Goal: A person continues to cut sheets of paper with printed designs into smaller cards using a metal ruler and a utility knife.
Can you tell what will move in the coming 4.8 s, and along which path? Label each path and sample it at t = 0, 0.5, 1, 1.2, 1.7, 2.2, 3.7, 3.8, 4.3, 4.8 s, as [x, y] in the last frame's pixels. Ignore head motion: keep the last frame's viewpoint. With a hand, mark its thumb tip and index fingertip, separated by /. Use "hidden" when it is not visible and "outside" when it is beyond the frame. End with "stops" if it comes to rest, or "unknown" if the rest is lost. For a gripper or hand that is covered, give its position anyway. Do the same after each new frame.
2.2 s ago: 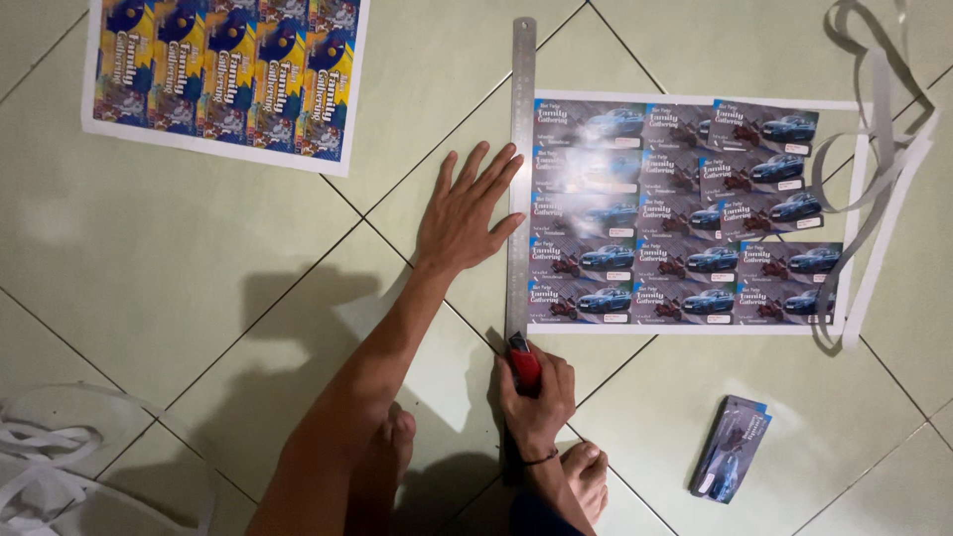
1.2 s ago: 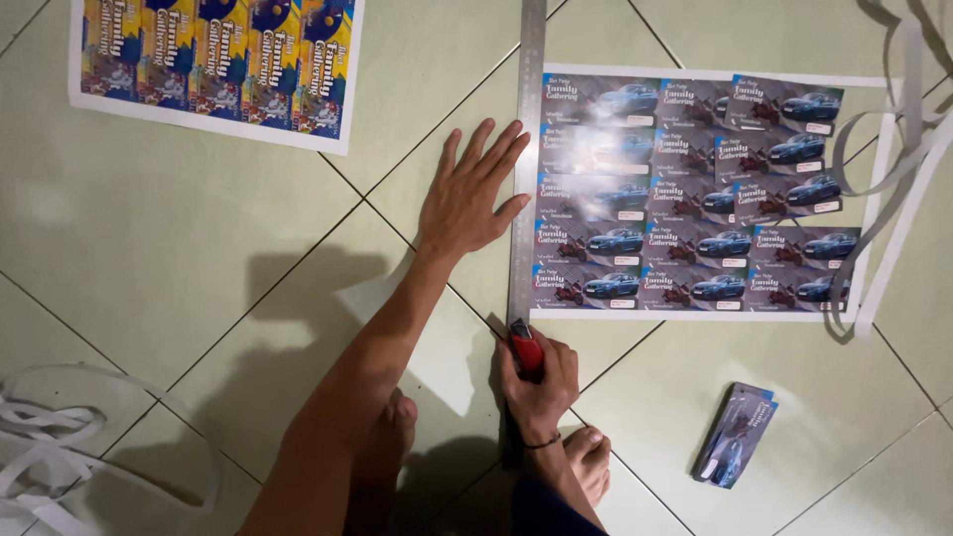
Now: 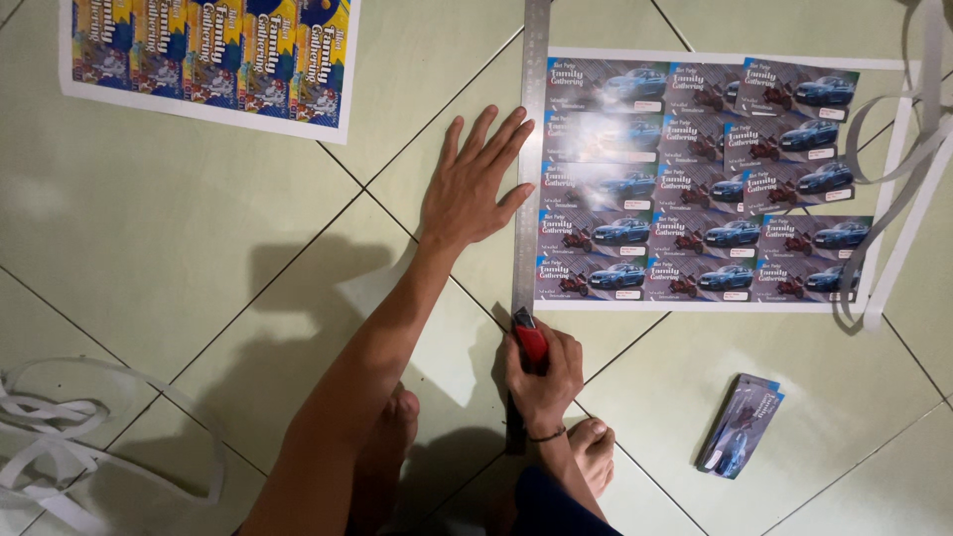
red utility knife: [530, 341] [536, 331] [537, 332] [537, 330] [536, 333] [569, 320] [558, 89] [554, 87] [554, 83] [549, 157]
left hand: [534, 186]/[532, 124] [533, 186]/[532, 124] [533, 186]/[533, 122] [534, 185]/[534, 122] [534, 185]/[534, 123] [537, 185]/[533, 123] [533, 204]/[537, 82] [532, 204]/[537, 82] [529, 197]/[535, 113] [510, 174]/[537, 91]
right hand: [507, 337]/[534, 323] [508, 335]/[541, 321] [508, 336]/[541, 322] [509, 335]/[541, 322] [509, 335]/[542, 322] [536, 332]/[558, 337] [564, 83]/[537, 138] [560, 82]/[534, 135] [561, 78]/[535, 130] [559, 149]/[538, 196]

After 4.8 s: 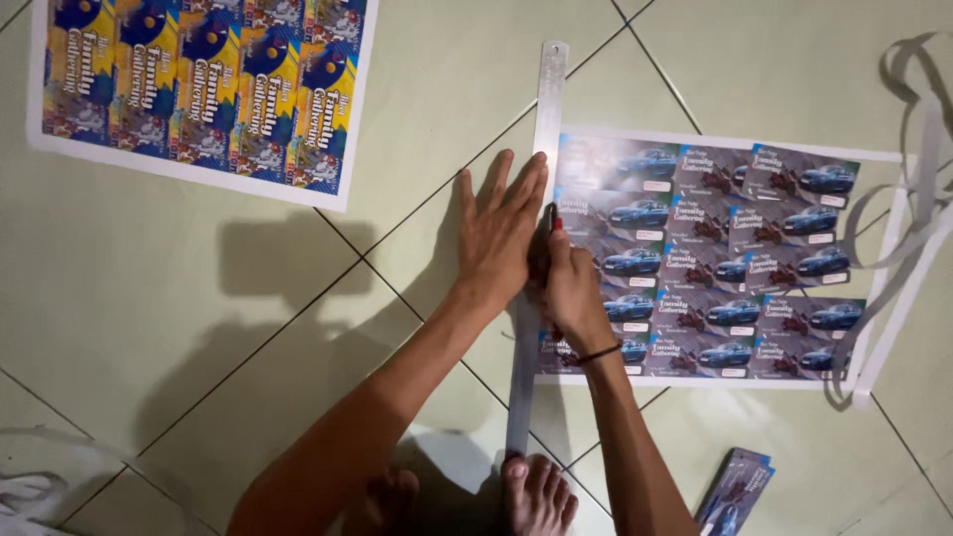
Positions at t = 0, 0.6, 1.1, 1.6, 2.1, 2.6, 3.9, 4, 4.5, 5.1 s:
long metal ruler: [532, 275] [534, 270] [531, 264] [529, 263] [526, 261] [526, 261] [480, 294] [482, 292] [495, 292] [495, 292]
red utility knife: [552, 238] [550, 263] [542, 320] [535, 379] [532, 401] [533, 407] [637, 454] stops
stack of car-print cards: hidden hidden hidden hidden hidden hidden [597, 365] [594, 364] [594, 328] [574, 317]
left hand: [512, 250]/[544, 172] [508, 297]/[535, 234] [525, 323]/[534, 276] [524, 352]/[527, 311] [520, 378]/[529, 310] [518, 377]/[531, 313] [511, 313]/[517, 276] [519, 317]/[527, 283] [573, 369]/[590, 308] [544, 335]/[554, 314]
right hand: [562, 228]/[538, 270] [554, 258]/[532, 305] [549, 321]/[528, 368] [534, 383]/[517, 421] [537, 403]/[523, 446] [539, 411]/[534, 456] [577, 382]/[619, 346] [577, 385]/[623, 338] [582, 376]/[601, 314] [584, 375]/[602, 281]

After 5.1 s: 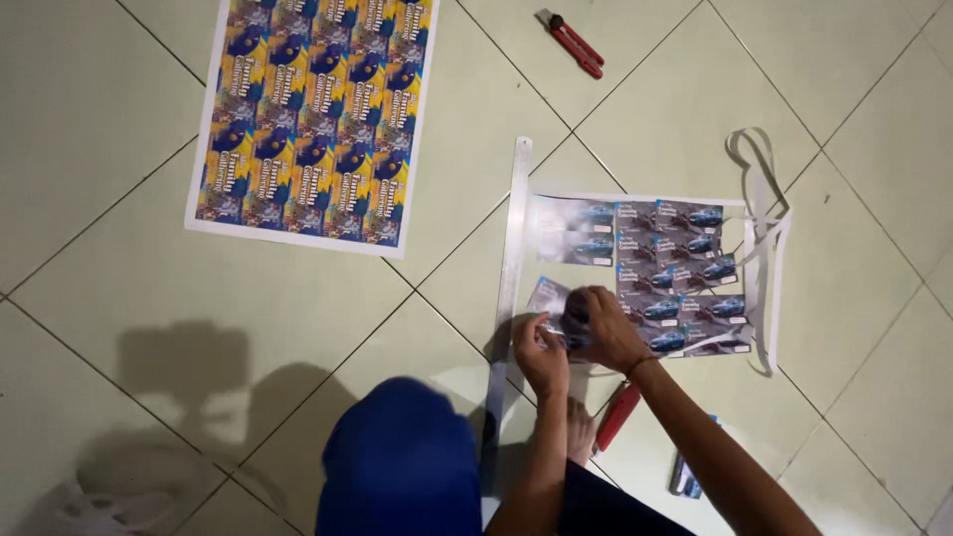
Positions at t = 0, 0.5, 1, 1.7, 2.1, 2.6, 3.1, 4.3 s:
stack of car-print cards: [560, 316] [556, 326] [580, 313] [576, 298] [563, 311] [552, 315] stops
car-print card: [573, 249] [573, 249] [573, 249] [573, 249] [573, 249] [570, 271] [575, 286] hidden
car-print card: [575, 214] [575, 214] [575, 214] [575, 214] [575, 214] [575, 214] [575, 214] [600, 243]
left hand: [541, 330]/[547, 313] [555, 324]/[531, 297] [580, 307]/[565, 304] [573, 296]/[566, 294] [570, 301]/[565, 298] [544, 305]/[516, 282] [562, 298]/[511, 283] [539, 300]/[546, 288]
right hand: [571, 358]/[575, 290] [572, 358]/[570, 325] [586, 328]/[591, 315] [613, 291]/[608, 275] [595, 300]/[594, 272] [588, 289]/[586, 253] [580, 315]/[587, 305] [585, 268]/[612, 244]

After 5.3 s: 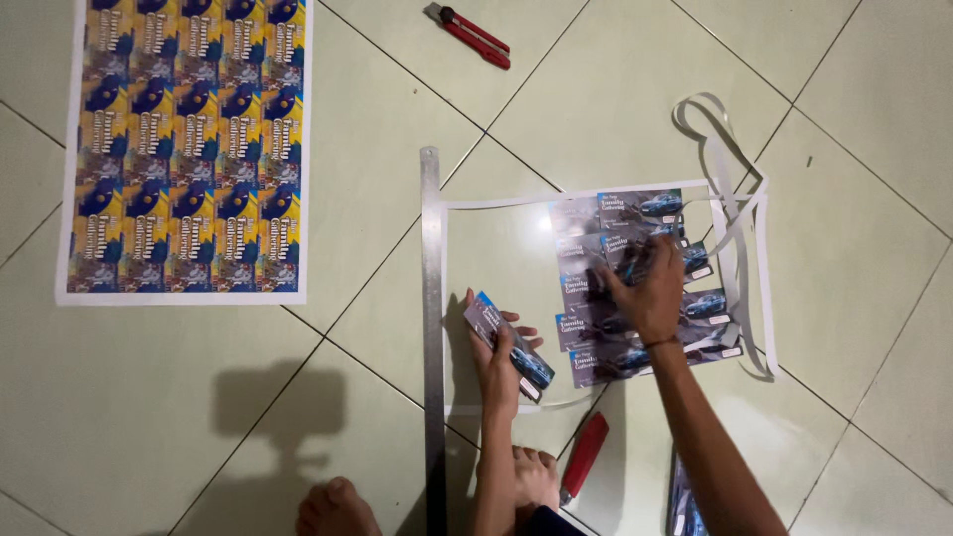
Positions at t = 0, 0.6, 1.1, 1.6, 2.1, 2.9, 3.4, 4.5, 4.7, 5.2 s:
stack of car-print cards: [509, 345] [522, 343] [529, 347] [522, 345] [524, 346] [509, 346] [505, 342] [513, 344] [535, 348] [537, 350]
car-print card: [643, 252] [553, 310] [536, 324] hidden hidden hidden hidden hidden hidden hidden
car-print card: hidden [604, 243] [604, 243] [604, 242] [612, 252] [541, 331] hidden hidden hidden hidden
car-print card: hidden [593, 286] [593, 286] [593, 286] [593, 286] [593, 286] [593, 286] [577, 306] [550, 335] hidden
car-print card: [683, 266] [683, 266] [683, 266] [683, 266] [683, 266] [683, 266] [683, 266] [683, 266] [683, 266] [652, 267]
left hand: [501, 321]/[492, 306] [507, 319]/[502, 304] [560, 357]/[513, 288] [519, 324]/[495, 288] [518, 330]/[494, 288] [524, 325]/[519, 305] [505, 322]/[465, 293] [505, 323]/[483, 296] [535, 329]/[514, 303] [528, 330]/[507, 293]
right hand: [597, 272]/[641, 241] [556, 322]/[567, 304] [527, 327]/[529, 302] [573, 245]/[654, 221] [584, 258]/[621, 244] [547, 339]/[563, 346] [507, 405]/[536, 330] [564, 333]/[575, 301] [528, 330]/[547, 311] [651, 289]/[641, 247]

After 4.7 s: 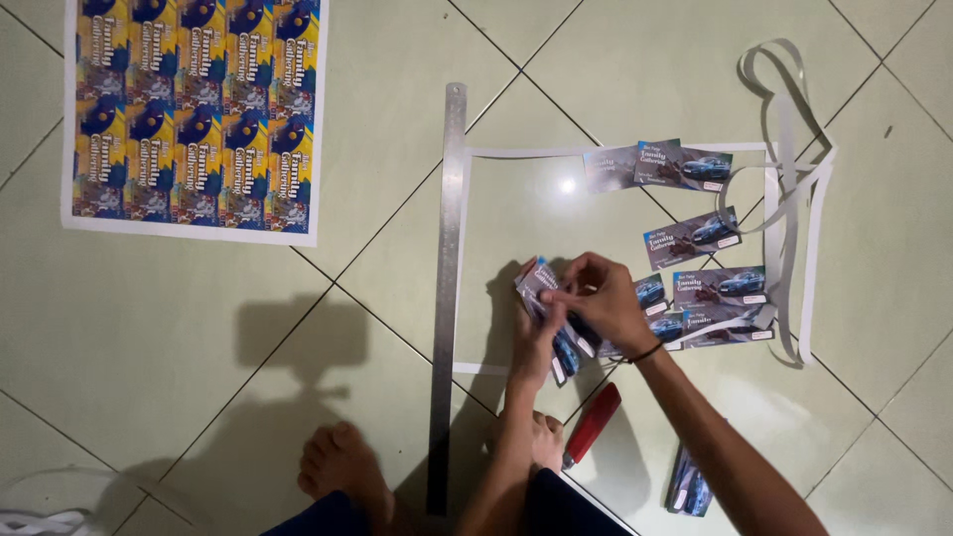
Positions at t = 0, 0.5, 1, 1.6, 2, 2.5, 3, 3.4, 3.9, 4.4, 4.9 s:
stack of car-print cards: [549, 319] [552, 320] [544, 318] [542, 308] [541, 309] [526, 306] [524, 299] [543, 323] [526, 313] [523, 312] [535, 316]
car-print card: [692, 238] [688, 242] [667, 244] [553, 279] hidden hidden hidden hidden hidden hidden hidden
pair of car-print cards: [660, 167] [660, 167] [660, 167] [660, 167] [648, 164] [636, 172] [551, 318] hidden hidden hidden hidden
car-print card: [628, 301] [628, 301] [628, 301] [628, 301] [628, 301] [628, 301] [628, 301] [628, 301] [630, 314] [631, 335] [633, 338]
left hand: [552, 299]/[531, 269] [544, 299]/[525, 258] [536, 292]/[523, 262] [556, 301]/[543, 283] [535, 293]/[516, 259] [516, 285]/[492, 253] [522, 284]/[517, 258] [555, 296]/[534, 272] [510, 282]/[493, 268] [504, 282]/[482, 261] [526, 287]/[501, 262]
right hand: [544, 299]/[566, 281] [682, 265]/[678, 219] [666, 260]/[672, 247] [565, 300]/[567, 292] [650, 183]/[652, 130] [651, 187]/[655, 183] [542, 331]/[574, 283] [564, 336]/[587, 322] [621, 356]/[622, 309] [624, 353]/[629, 308] [628, 362]/[643, 333]

